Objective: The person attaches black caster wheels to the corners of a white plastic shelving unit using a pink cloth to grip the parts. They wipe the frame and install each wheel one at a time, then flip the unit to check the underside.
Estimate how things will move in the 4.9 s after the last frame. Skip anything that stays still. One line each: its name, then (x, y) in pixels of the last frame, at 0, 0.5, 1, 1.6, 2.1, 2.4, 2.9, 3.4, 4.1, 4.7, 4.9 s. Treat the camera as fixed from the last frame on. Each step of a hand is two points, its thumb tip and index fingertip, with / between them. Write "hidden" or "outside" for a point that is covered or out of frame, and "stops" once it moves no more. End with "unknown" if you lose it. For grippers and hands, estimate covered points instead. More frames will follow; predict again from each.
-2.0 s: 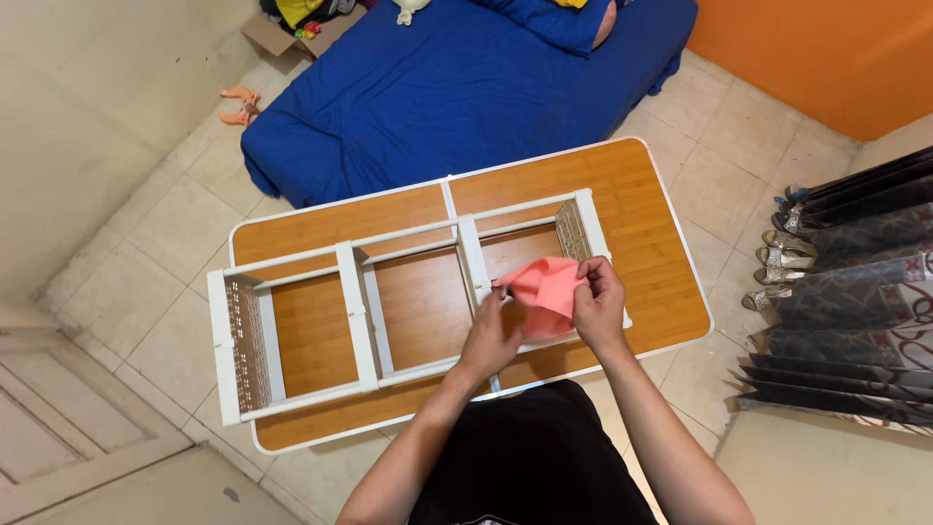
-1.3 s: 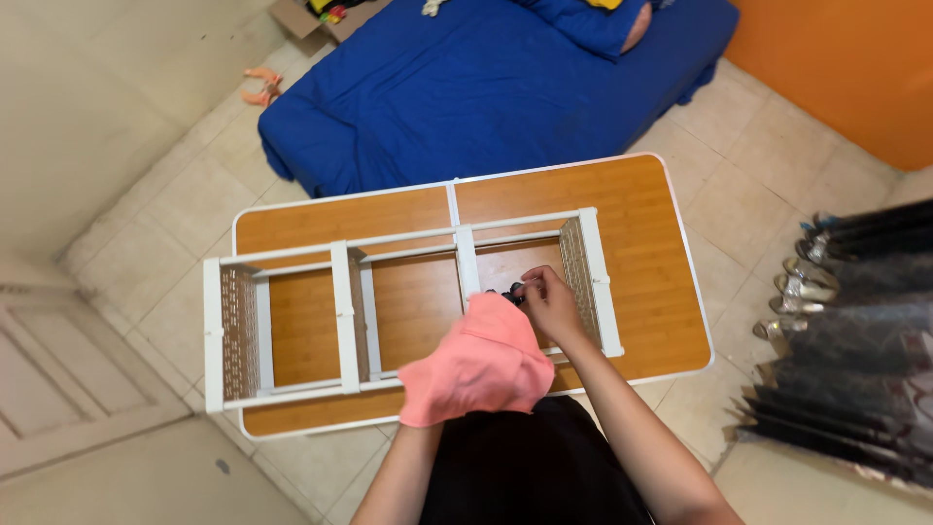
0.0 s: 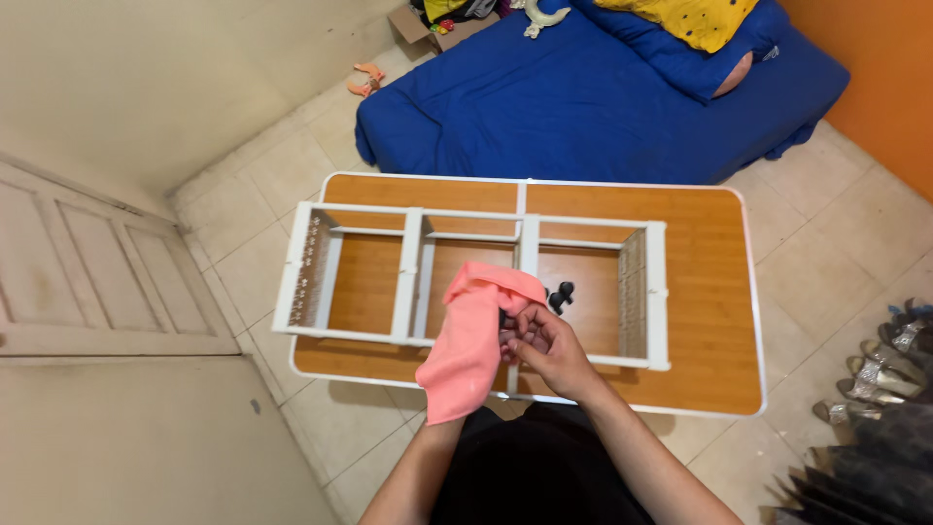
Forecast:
pink cloth: (469, 338) (371, 434) (362, 404) (336, 373) (361, 398) (314, 453) (368, 495) (368, 515) outside outside outside
black caster wheel: (506, 318) (484, 357) hidden hidden (333, 459) (333, 459) (333, 459) (363, 474) (348, 457) (369, 487) (404, 434)
left hand: (500, 315)/(507, 317) (419, 406)/(433, 390) (387, 412)/(400, 400) (360, 357)/(368, 341) (359, 401)/(357, 387) (307, 458)/(278, 452) (328, 513)/(307, 513) (341, 505)/(327, 497) (278, 520)/(276, 504) outside outside
right hand: (511, 343)/(517, 334) (414, 403)/(417, 378) (408, 380)/(410, 371) (449, 344)/(445, 335) (371, 379)/(362, 370) (336, 440)/(313, 432) (366, 492)/(362, 483) (359, 508)/(362, 498) (350, 509)/(346, 490) outside outside/(345, 499)

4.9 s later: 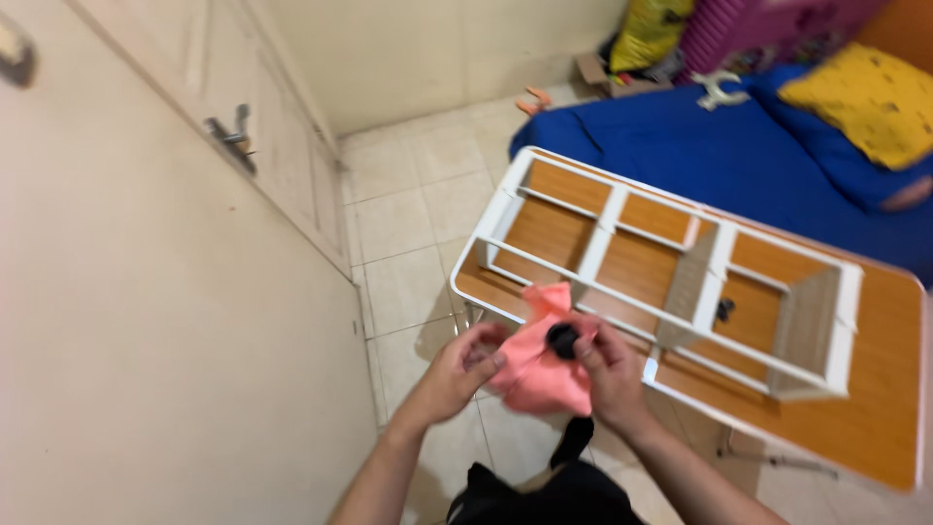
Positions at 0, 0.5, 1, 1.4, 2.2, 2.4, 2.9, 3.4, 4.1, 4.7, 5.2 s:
pink cloth: (539, 362) (632, 330) (705, 268) (700, 254) (643, 240) (622, 241) (595, 230) (585, 231) (597, 223) (612, 231) (584, 226)
black caster wheel: (563, 340) hidden hidden hidden hidden hidden hidden (598, 290) hidden hidden (600, 269)
left hand: (501, 359)/(508, 338) (667, 333)/(649, 273) (695, 246)/(693, 242) (694, 221)/(710, 238) (637, 210)/(659, 217) (617, 213)/(642, 220) (590, 225)/(615, 211) (590, 204)/(604, 231) (602, 208)/(612, 221) (620, 231)/(633, 218) (594, 207)/(601, 223)
right hand: (577, 342)/(567, 326) (652, 319)/(652, 302) (715, 281)/(725, 255) (702, 270)/(710, 247) (623, 264)/(650, 226) (608, 256)/(640, 223) (605, 246)/(624, 219) (592, 247)/(608, 222) (605, 245)/(618, 221) (621, 244)/(642, 216) (602, 238)/(626, 208)

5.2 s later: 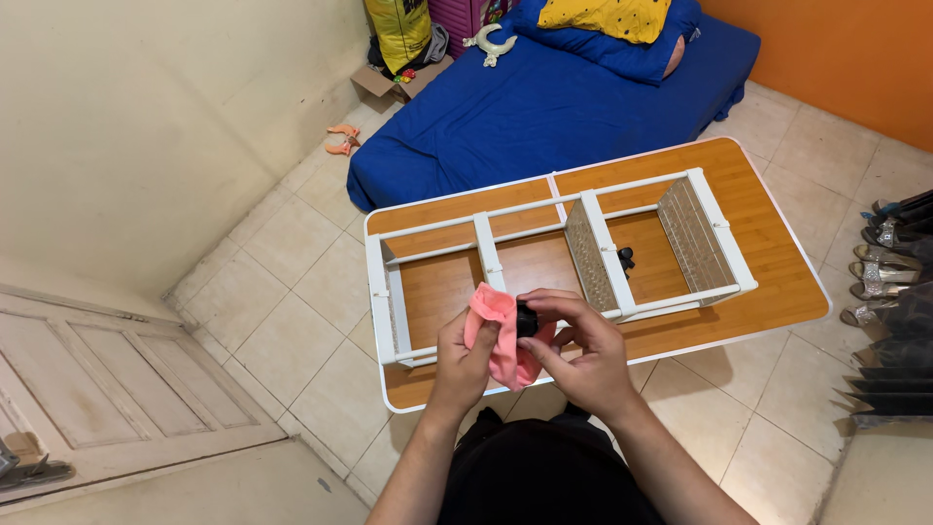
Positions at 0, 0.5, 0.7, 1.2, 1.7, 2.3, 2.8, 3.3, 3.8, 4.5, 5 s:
pink cloth: (500, 335) (510, 356) (508, 360) (551, 320) (583, 293) (542, 331) (381, 395) (347, 395) (338, 385) (347, 387) (360, 389)
black caster wheel: (526, 319) (538, 334) (543, 339) (593, 306) (619, 268) (541, 293) (381, 354) (347, 356) (340, 349) (364, 355) (378, 357)
white plastic shelving unit: (551, 265) (551, 265) (551, 265) (551, 265) (551, 265) (551, 265) (551, 265) (551, 265) (551, 265) (540, 260) (535, 255)
left hand: (498, 315)/(512, 316) (521, 357)/(520, 327) (522, 360)/(520, 332) (552, 306)/(554, 290) (573, 293)/(592, 278) (551, 312)/(542, 275) (379, 370)/(368, 340) (345, 370)/(342, 345) (341, 358)/(337, 344) (360, 365)/(363, 353) (370, 353)/(375, 365)
right hand: (527, 344)/(531, 304) (525, 359)/(516, 315) (538, 361)/(534, 321) (581, 331)/(596, 288) (625, 288)/(626, 252) (552, 310)/(547, 283) (407, 371)/(400, 341) (371, 354)/(364, 337) (389, 356)/(392, 326) stops

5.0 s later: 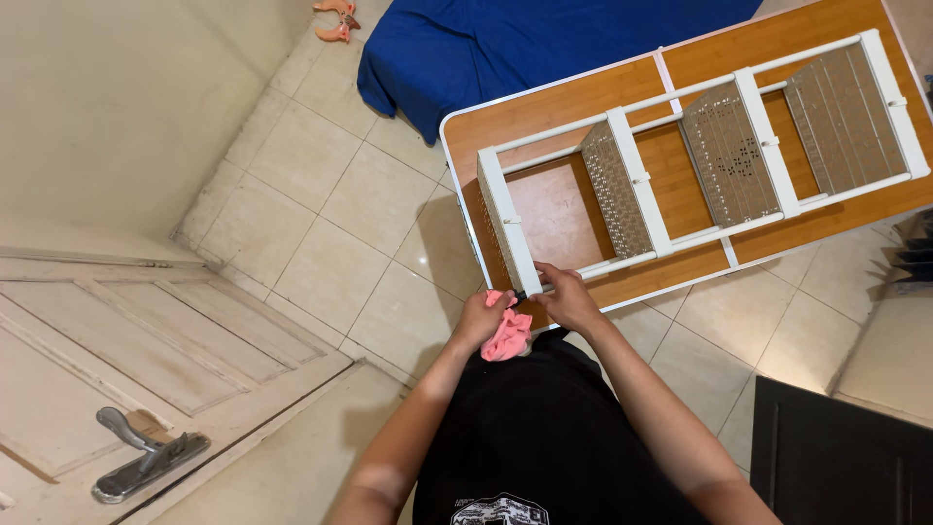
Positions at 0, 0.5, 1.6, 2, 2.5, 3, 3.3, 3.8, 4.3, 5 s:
pink cloth: (504, 331) (509, 329) (527, 328) (546, 323) (547, 325) (552, 324) stops
black caster wheel: (518, 296) (518, 299) (539, 295) (551, 288) (557, 289) stops
white plastic shelving unit: (697, 166) (698, 168) (720, 170) (741, 161) stops
left hand: (510, 293)/(513, 304) (522, 314)/(517, 296) (542, 307)/(541, 291) (556, 296)/(555, 287) (550, 283)/(551, 303) (559, 292)/(559, 286) (558, 290)/(560, 287) (559, 294)/(558, 288) (565, 297)/(562, 290) (554, 297)/(560, 296)
right hand: (532, 298)/(531, 263) (534, 299)/(531, 265) (556, 295)/(553, 261) (573, 288)/(567, 256) stops

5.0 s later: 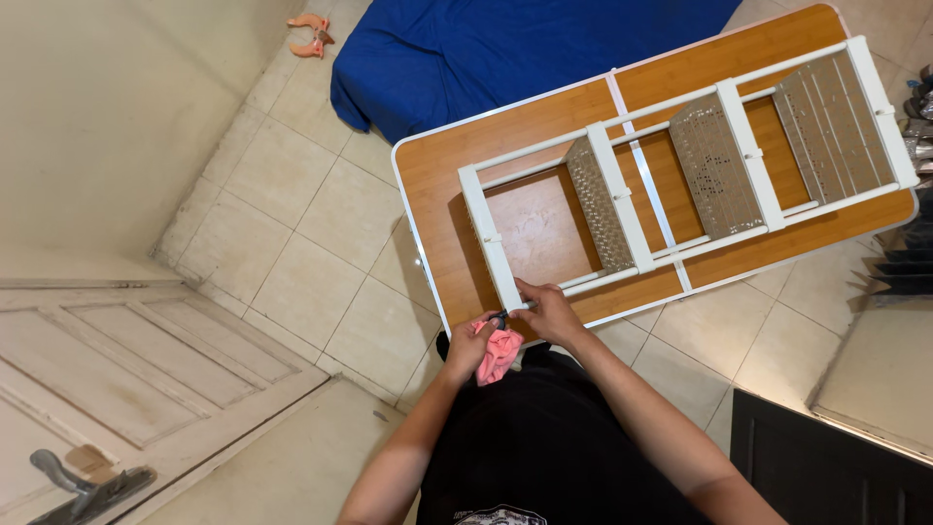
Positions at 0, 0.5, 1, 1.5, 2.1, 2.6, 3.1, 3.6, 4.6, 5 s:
pink cloth: (497, 353) (498, 351) (491, 332) (496, 347) (505, 336) (508, 340) (502, 354) (491, 345) stops
left hand: (496, 321)/(504, 318) (490, 310)/(496, 307) (499, 324)/(492, 303) (500, 315)/(499, 310) (506, 315)/(498, 307) (506, 317)/(496, 307) (506, 315)/(498, 309) (506, 333)/(495, 305) stops

